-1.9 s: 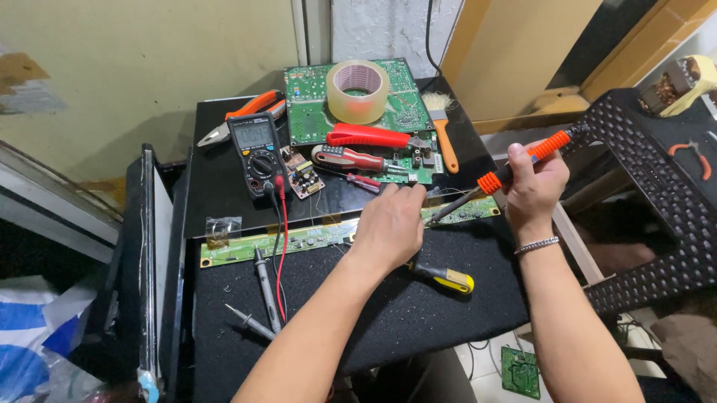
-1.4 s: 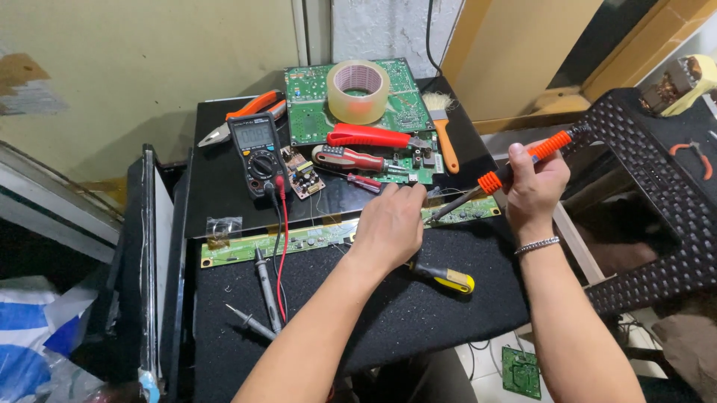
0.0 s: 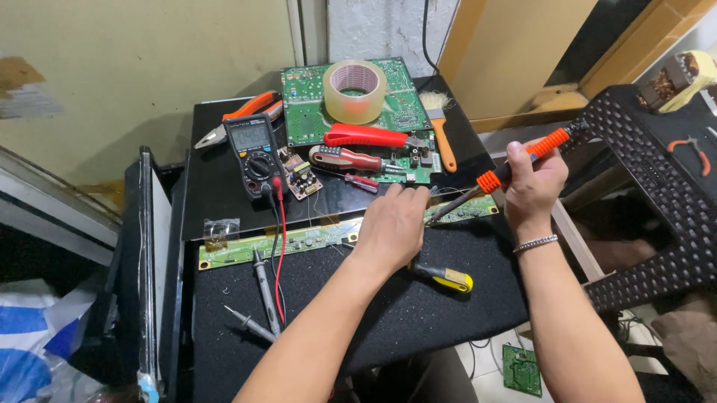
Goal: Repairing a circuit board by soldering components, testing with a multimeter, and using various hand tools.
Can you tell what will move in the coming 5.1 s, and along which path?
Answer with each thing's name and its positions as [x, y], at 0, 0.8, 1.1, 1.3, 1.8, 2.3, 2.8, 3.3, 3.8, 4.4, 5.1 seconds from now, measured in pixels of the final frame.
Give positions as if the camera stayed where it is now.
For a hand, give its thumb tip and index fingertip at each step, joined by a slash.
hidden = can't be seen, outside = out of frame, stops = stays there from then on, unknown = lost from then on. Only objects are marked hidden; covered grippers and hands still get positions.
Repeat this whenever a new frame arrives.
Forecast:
left hand: [417, 215]/[422, 210] [415, 213]/[418, 207] [414, 213]/[418, 208] [415, 214]/[418, 208] [422, 225]/[411, 208] [415, 228]/[412, 205] [415, 232]/[415, 206] [415, 231]/[415, 205] [412, 224]/[410, 204] stops

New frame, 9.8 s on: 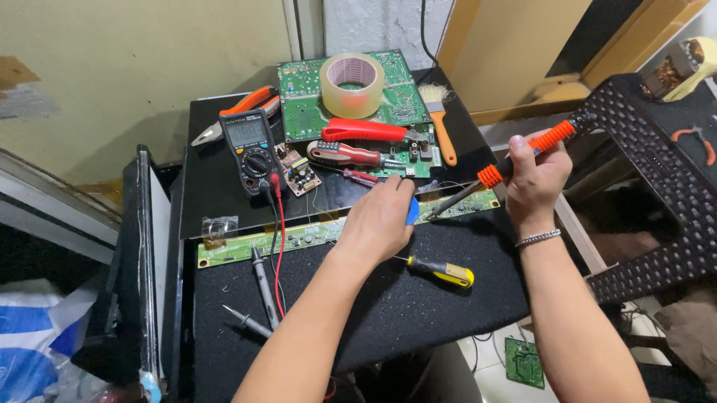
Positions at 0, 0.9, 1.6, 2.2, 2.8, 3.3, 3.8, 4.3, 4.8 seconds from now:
blue solder wire spool: [412, 210] [411, 211] [411, 211] [413, 210] [400, 212] stops
right hand: [519, 135]/[521, 145] [520, 136]/[521, 144] [520, 135]/[520, 144] [518, 136]/[521, 143] [508, 140]/[510, 157] [506, 140]/[514, 160] stops

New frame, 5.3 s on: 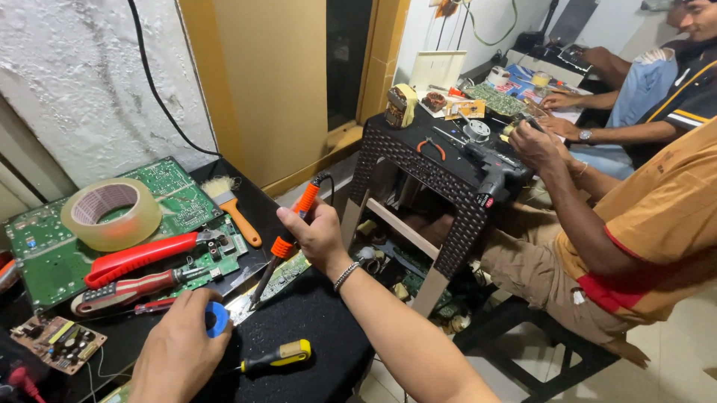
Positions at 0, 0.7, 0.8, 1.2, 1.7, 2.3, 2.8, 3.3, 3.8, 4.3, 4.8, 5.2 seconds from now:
right hand: [282, 211]/[294, 220] [285, 209]/[295, 215] [290, 208]/[298, 210] [291, 205]/[302, 209] stops

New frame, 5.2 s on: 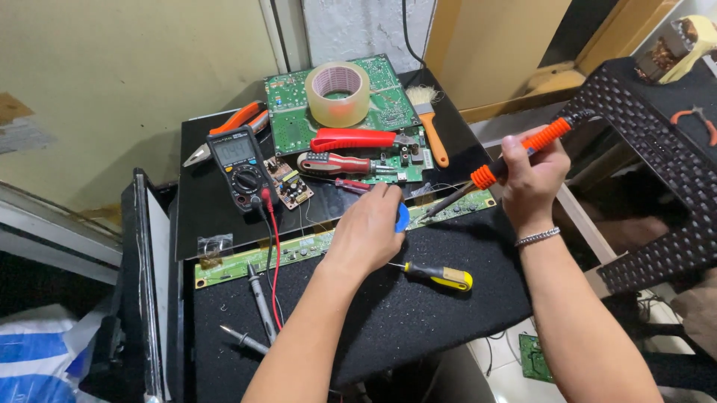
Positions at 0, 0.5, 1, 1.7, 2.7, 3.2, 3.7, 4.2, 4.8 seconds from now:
orange-handled soldering iron: [499, 167] [493, 167] [492, 168] [494, 168] [578, 140] [592, 145] [524, 175] [510, 187] [510, 187]
right hand: [509, 134]/[513, 142] [504, 138]/[509, 144] [503, 138]/[508, 143] [501, 138]/[507, 146] [612, 112]/[605, 126] [596, 141]/[598, 139] [543, 157]/[535, 170] [525, 165]/[524, 180] [523, 165]/[523, 182]

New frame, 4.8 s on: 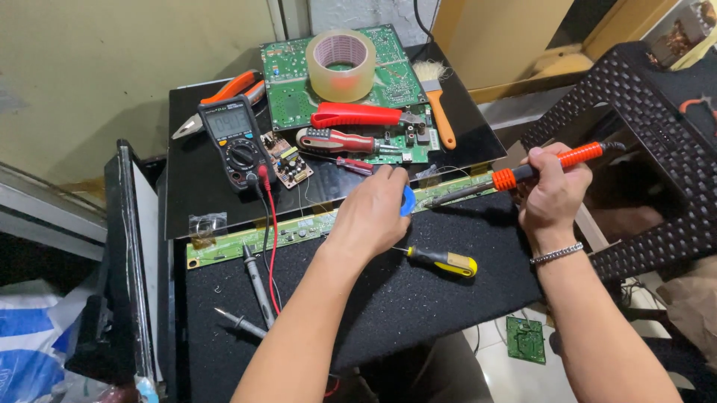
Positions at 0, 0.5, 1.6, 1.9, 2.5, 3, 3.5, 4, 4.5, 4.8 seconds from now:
orange-handled soldering iron: [522, 174] [521, 174] [525, 173] [527, 173] [528, 172] [532, 172] [533, 171] [525, 173] [532, 172] [547, 170]
right hand: [537, 151]/[536, 168] [537, 152]/[535, 168] [542, 151]/[540, 167] [544, 150]/[542, 167] [543, 152]/[543, 167] [550, 152]/[549, 169] [549, 152]/[549, 167] [540, 152]/[539, 169] [550, 151]/[549, 169] [571, 153]/[567, 167]

